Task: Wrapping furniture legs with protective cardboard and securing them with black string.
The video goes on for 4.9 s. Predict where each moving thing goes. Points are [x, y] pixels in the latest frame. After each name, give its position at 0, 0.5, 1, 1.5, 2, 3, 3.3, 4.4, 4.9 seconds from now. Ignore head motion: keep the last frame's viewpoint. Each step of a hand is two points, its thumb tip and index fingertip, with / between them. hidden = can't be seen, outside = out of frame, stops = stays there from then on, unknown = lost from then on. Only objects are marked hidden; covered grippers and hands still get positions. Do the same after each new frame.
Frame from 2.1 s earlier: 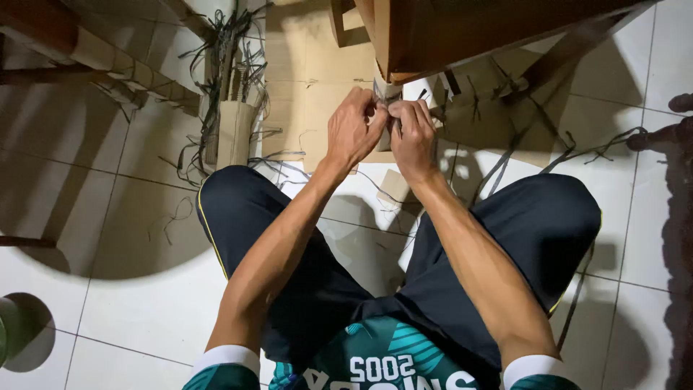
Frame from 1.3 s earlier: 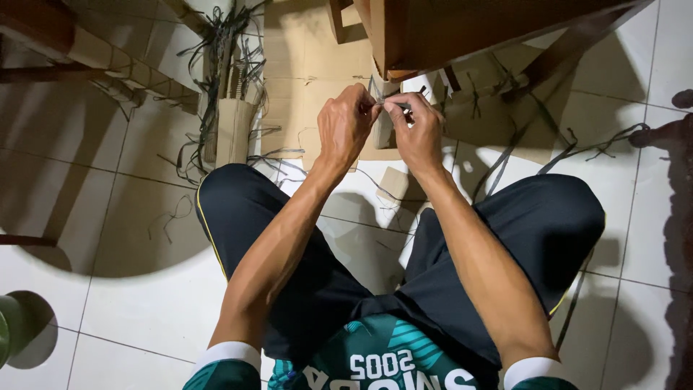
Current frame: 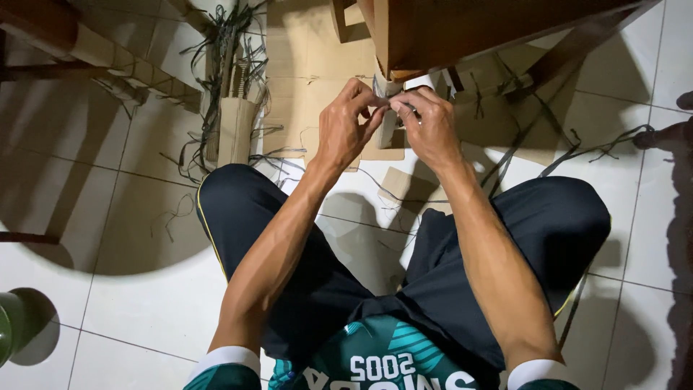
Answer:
left hand: [384, 111]/[384, 104] [385, 120]/[383, 114] [377, 116]/[389, 105] [385, 118]/[378, 106] [385, 106]/[388, 108] [373, 98]/[374, 103] [371, 105]/[371, 107] [377, 107]/[377, 101] [384, 110]/[380, 107]
right hand: [396, 104]/[395, 101] [401, 107]/[398, 97] [397, 104]/[401, 105] [395, 114]/[397, 107] [394, 112]/[396, 105] [412, 99]/[411, 99] [404, 107]/[403, 100] [392, 104]/[388, 96] [394, 99]/[391, 99]

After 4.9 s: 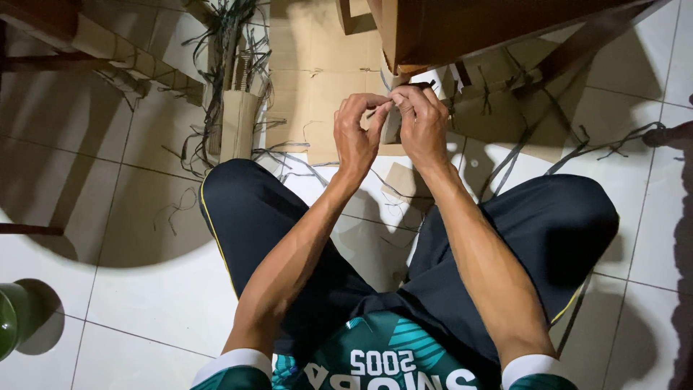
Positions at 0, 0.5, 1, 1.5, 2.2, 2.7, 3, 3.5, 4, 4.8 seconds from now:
left hand: [387, 105]/[384, 102] [387, 102]/[386, 99] [388, 99]/[391, 98] [388, 99]/[392, 99] [385, 101]/[385, 98] [387, 101]/[390, 97] [384, 100]/[386, 99] [383, 99]/[384, 97] [374, 102]/[378, 96] [378, 103]/[382, 97]
right hand: [398, 94]/[395, 93] [394, 103]/[400, 100] [399, 111]/[401, 100] [397, 100]/[399, 93] [392, 102]/[398, 99] [395, 102]/[402, 95] [393, 106]/[400, 97] [391, 104]/[399, 99] [396, 104]/[404, 98] [402, 101]/[405, 109]

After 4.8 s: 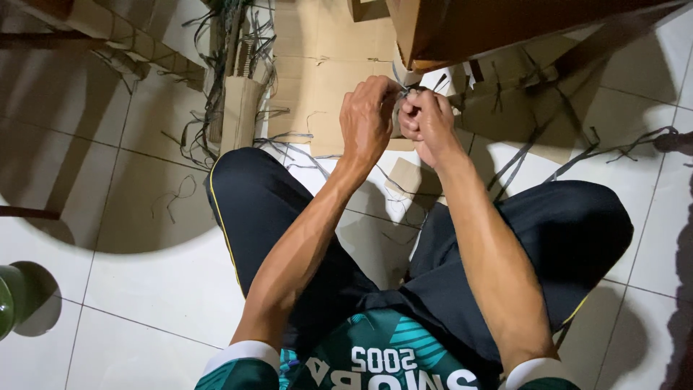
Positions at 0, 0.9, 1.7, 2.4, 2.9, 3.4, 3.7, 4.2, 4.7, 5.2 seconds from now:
short black string: [404, 90] [409, 89] [405, 105] stops
long black string: [305, 154] [305, 154] [305, 154] [302, 169] [352, 170] [402, 149] [386, 161] [472, 157] [411, 95] [386, 97]
left hand: [389, 97]/[393, 91] [389, 90]/[388, 88] [545, 371]/[560, 348] [352, 190]/[337, 184] [385, 203]/[377, 188] [400, 227]/[403, 219] [375, 181]/[357, 150] [350, 168]/[349, 158] [378, 80]/[391, 52] [368, 112]/[359, 118]
right hand: [413, 96]/[416, 104] [425, 95]/[433, 96] [446, 104]/[452, 102] [454, 148]/[460, 141] [391, 180]/[393, 182] [431, 146]/[422, 150] [415, 157]/[406, 164] [518, 112]/[510, 109] [423, 98]/[417, 88] [438, 121]/[438, 117]

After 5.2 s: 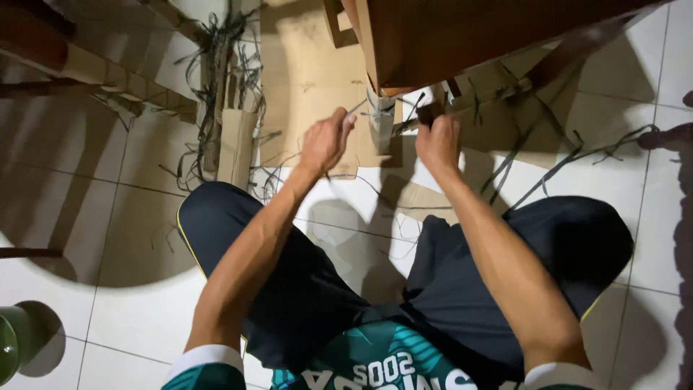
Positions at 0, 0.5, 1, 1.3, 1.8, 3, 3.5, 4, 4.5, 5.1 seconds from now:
long black string: [366, 102] [383, 123] [385, 130] [394, 123] [385, 120] [376, 97] [374, 95] [374, 97] [372, 97] [374, 116]
left hand: [352, 118]/[345, 124] [382, 161]/[380, 157] [380, 126]/[389, 123] [375, 124]/[381, 130] [378, 92]/[376, 107] [353, 105]/[357, 109] [332, 97]/[342, 96] [326, 95]/[339, 91] [313, 112]/[323, 112] [377, 139]/[377, 130]
right hand: [423, 123]/[424, 119] [381, 137]/[381, 138] [388, 139]/[381, 150] [420, 132]/[414, 142] [420, 80]/[416, 79] [437, 108]/[438, 111] [433, 99]/[431, 98] [425, 103]/[419, 99] [430, 107]/[428, 102] [385, 133]/[376, 109]

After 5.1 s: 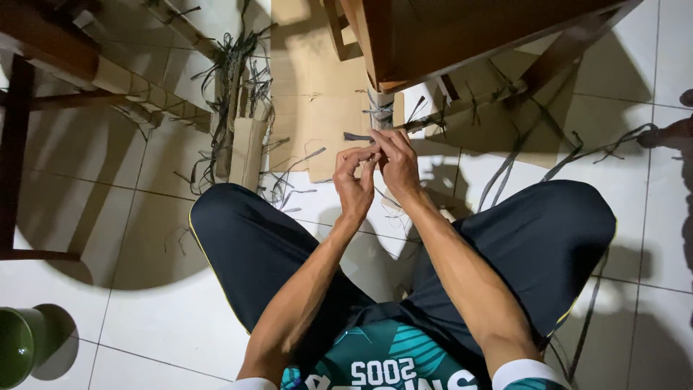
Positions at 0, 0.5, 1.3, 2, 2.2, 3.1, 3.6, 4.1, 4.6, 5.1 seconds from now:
long black string: [370, 135] [374, 132] [374, 133] [371, 132] [372, 129] [374, 119] [380, 121] [380, 128] stops
left hand: [375, 157]/[374, 148] [365, 136]/[369, 127] [367, 137]/[361, 130] [365, 128]/[369, 135] [351, 123]/[353, 126] [344, 107]/[345, 108] [375, 122]/[368, 125] [375, 127]/[378, 130] [377, 131]/[379, 131] [379, 133]/[377, 130]
right hand: [383, 151]/[373, 128] [377, 147]/[369, 138] [379, 151]/[375, 133] [375, 143]/[372, 131] [385, 133]/[383, 126] [382, 128]/[388, 129] [393, 125]/[390, 131] [380, 139]/[372, 142] [385, 133]/[389, 127] [388, 133]/[388, 132]

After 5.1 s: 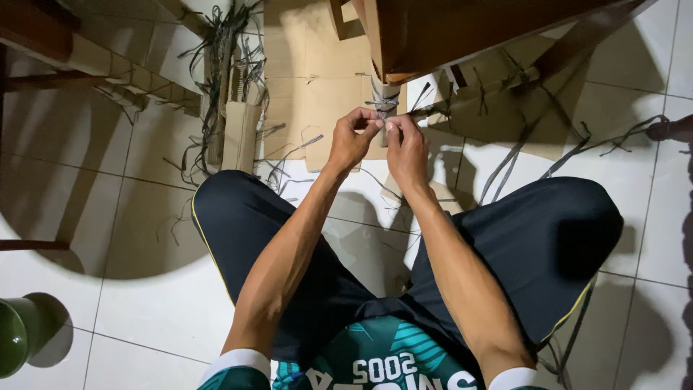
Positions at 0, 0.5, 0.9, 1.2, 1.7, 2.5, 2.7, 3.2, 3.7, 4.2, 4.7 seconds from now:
long black string: [382, 118] [385, 115] [382, 117] [379, 115] [379, 114] [377, 110] [379, 110] [380, 110] [381, 113] [381, 116] [399, 106]
left hand: [381, 122]/[379, 118] [381, 118]/[381, 121] [378, 119]/[377, 120] [377, 119]/[376, 121] [373, 123]/[376, 124] [377, 121]/[372, 119] [379, 121]/[374, 115] [380, 123]/[370, 121] [374, 117]/[374, 129] [364, 120]/[367, 129] [292, 174]/[287, 169]
right hand: [390, 123]/[391, 121] [387, 120]/[388, 124] [388, 123]/[386, 122] [388, 121]/[386, 118] [387, 117]/[387, 125] [387, 117]/[383, 124] [388, 118]/[384, 123] [387, 118]/[383, 123] [392, 118]/[395, 121] [409, 120]/[404, 121] [412, 161]/[411, 161]

